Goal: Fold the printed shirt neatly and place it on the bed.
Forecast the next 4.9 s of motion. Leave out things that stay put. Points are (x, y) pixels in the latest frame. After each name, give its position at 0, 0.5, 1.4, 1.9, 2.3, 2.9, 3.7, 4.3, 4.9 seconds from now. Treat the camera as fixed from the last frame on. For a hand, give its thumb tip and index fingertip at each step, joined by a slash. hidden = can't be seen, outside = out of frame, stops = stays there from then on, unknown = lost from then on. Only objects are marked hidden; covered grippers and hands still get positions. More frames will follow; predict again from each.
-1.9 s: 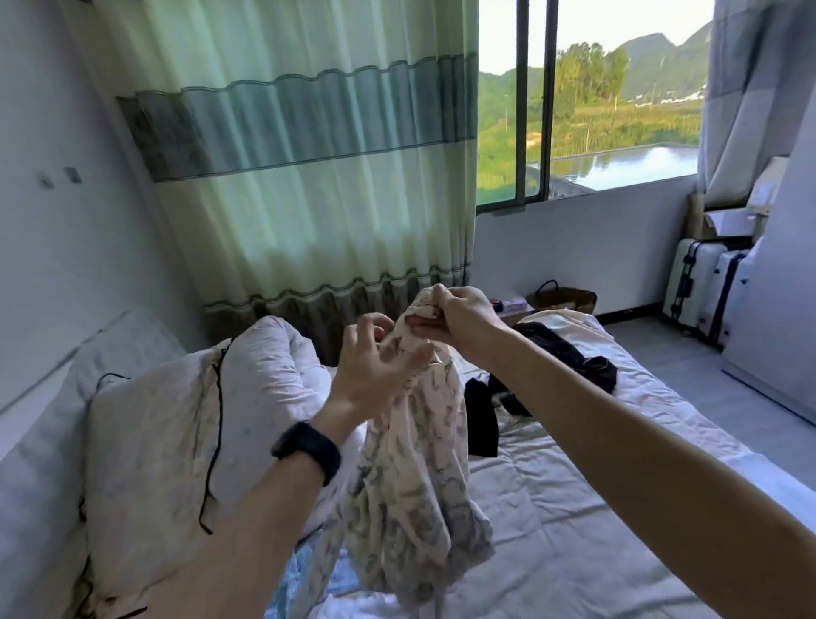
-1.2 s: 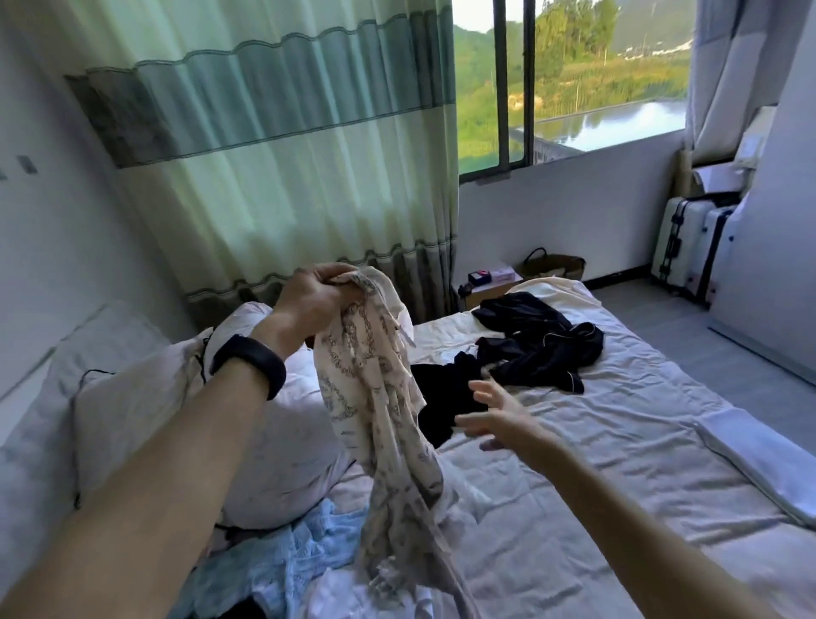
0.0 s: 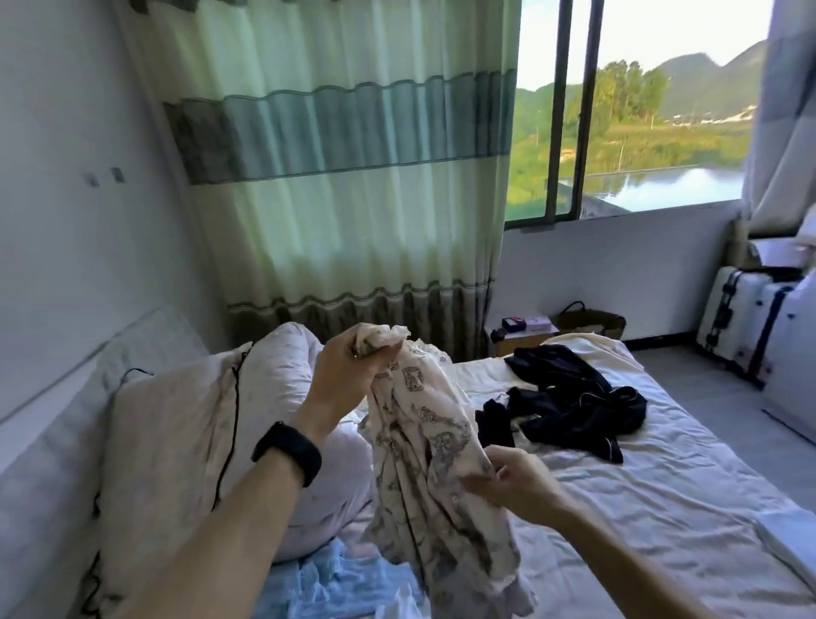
cream printed pajama shirt: (436, 472) (430, 460) (436, 492) (424, 551) (434, 567) (440, 556) (411, 613) outside outside
left hand: (400, 344)/(395, 340) (379, 380)/(364, 367) (377, 364)/(385, 362) (320, 473)/(329, 474) (352, 480)/(351, 477) (346, 455)/(354, 491) (304, 562)/(293, 554) (281, 531)/(277, 522) (358, 597)/(351, 615)
right hand: (460, 486)/(473, 476) (463, 304)/(453, 295) (513, 430)/(526, 433) (493, 451)/(499, 464) (490, 468)/(493, 461) (512, 435)/(511, 462) (522, 486)/(541, 488) (567, 589)/(571, 587) (708, 593)/outside

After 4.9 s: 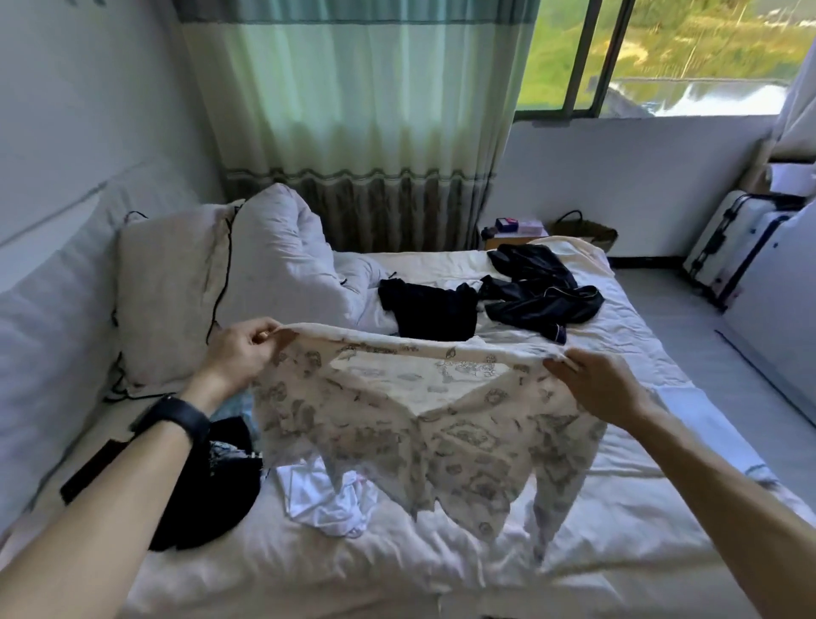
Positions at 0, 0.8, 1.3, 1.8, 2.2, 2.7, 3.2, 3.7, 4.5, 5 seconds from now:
cream printed pajama shirt: (427, 431) (507, 568) (464, 444) (452, 459) (452, 469) (462, 495) (461, 505) (457, 499) (489, 468) (537, 429)
left hand: (297, 330)/(292, 342) (341, 444)/(331, 457) (372, 353)/(346, 368) (411, 458)/(399, 443) (391, 540)/(367, 559) (363, 580)/(359, 589) outside (500, 516)/(491, 489) (533, 465)/(525, 452) (589, 416)/(585, 415)
right hand: (545, 365)/(571, 380) (632, 442)/(635, 450) (530, 345)/(537, 355) (509, 460)/(519, 450) (536, 540)/(553, 562) (580, 600)/(579, 611) (578, 618)/outside (566, 520)/(591, 521) (674, 469)/(671, 459) (692, 419)/(689, 420)

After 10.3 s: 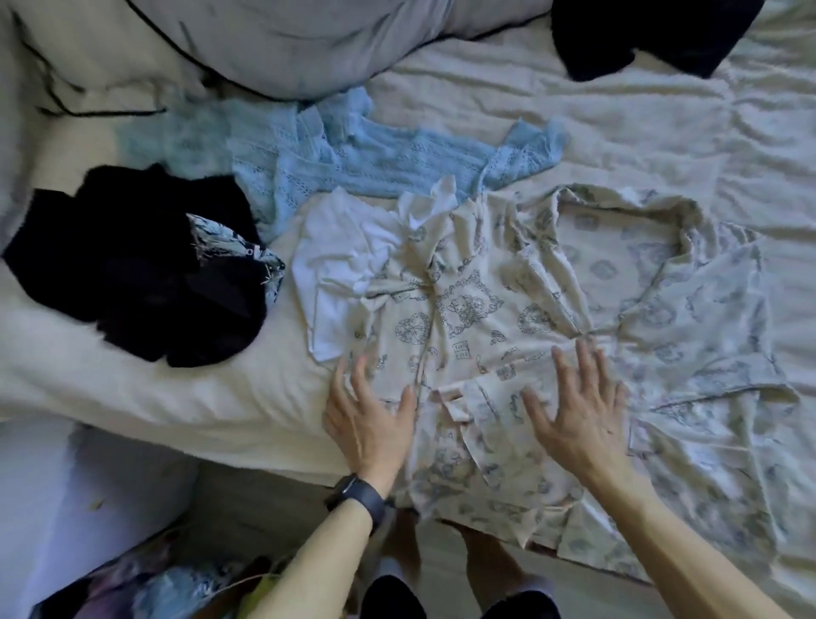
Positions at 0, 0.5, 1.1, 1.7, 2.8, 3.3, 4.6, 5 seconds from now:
cream printed pajama shirt: (587, 370) (580, 362) (565, 344) (398, 260) (597, 368) (604, 360) (572, 346) (589, 358)
left hand: (413, 389)/(367, 358) (266, 315)/(261, 315) (180, 277)/(192, 253) (205, 253)/(199, 258) (607, 515)/(642, 488) (461, 309)/(462, 285) (554, 358)/(561, 311) (637, 451)/(649, 396)
right hand: (527, 389)/(559, 346) (454, 373)/(463, 326) (439, 329)/(456, 324) (222, 219)/(232, 199) (687, 476)/(704, 450) (658, 380)/(682, 359) (585, 422)/(632, 388) (662, 460)/(702, 430)

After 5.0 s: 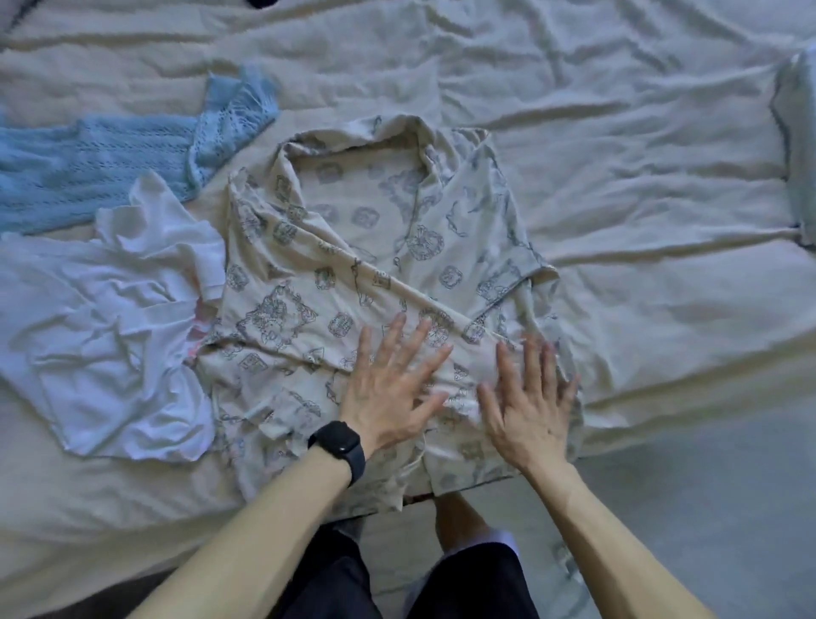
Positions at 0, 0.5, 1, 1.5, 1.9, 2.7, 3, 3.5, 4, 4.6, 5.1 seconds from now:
cream printed pajama shirt: (389, 319) (404, 333) (407, 331) (399, 331) (405, 375) (464, 511) outside (498, 609) (423, 389) (425, 330) (423, 319)
left hand: (449, 393)/(446, 335) (471, 443)/(466, 385) (454, 449)/(464, 403) (308, 516)/(291, 518) (299, 567)/(278, 550) outside outside outside (180, 350)/(178, 371) (322, 271)/(297, 239) (246, 263)/(228, 280)
right hand: (480, 384)/(505, 341) (495, 403)/(509, 349) (485, 420)/(488, 364) (531, 451)/(540, 445) (550, 483)/(557, 477) (677, 587)/(689, 566) outside outside (608, 303)/(627, 292) (521, 224)/(539, 230) (536, 200)/(530, 202)

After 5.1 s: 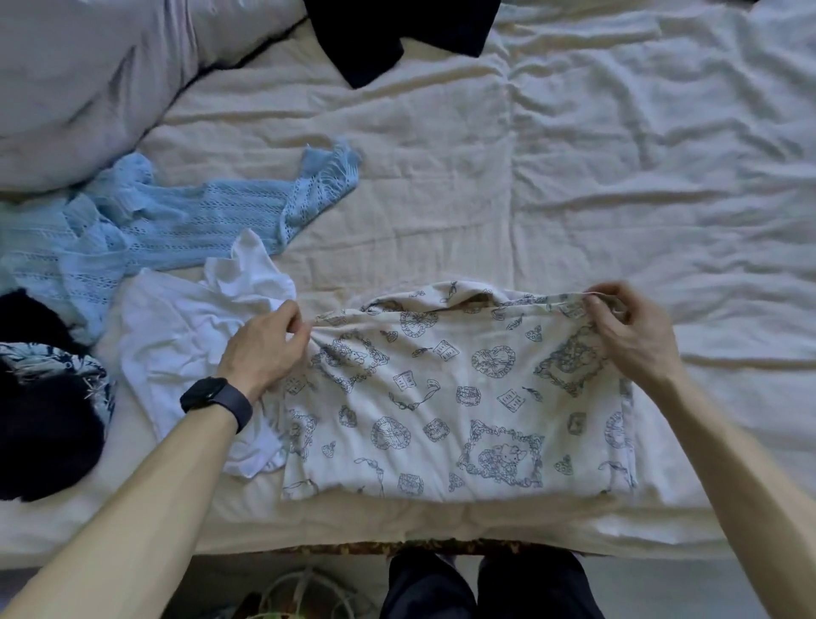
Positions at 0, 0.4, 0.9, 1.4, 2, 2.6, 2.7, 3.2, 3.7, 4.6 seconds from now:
cream printed pajama shirt: (456, 396) (450, 385) (445, 380) (441, 375) (440, 382) (459, 423) (472, 441) (462, 426) (462, 426) (516, 442)
left hand: (308, 321)/(291, 336) (310, 297)/(293, 276) (400, 296)/(380, 306) (420, 389)/(411, 340) (365, 460)/(338, 419) (297, 508)/(299, 510) (310, 531)/(311, 532) (470, 476)/(437, 428) (556, 485)/(530, 424) (624, 503)/(618, 492)
right hand: (590, 296)/(585, 294) (568, 280)/(587, 269) (483, 286)/(494, 291) (462, 353)/(465, 308) (564, 446)/(622, 425) (638, 489)/(640, 508) (658, 504)/(663, 528) (496, 464)/(506, 417) (639, 342)/(647, 297) (695, 423)/(686, 381)

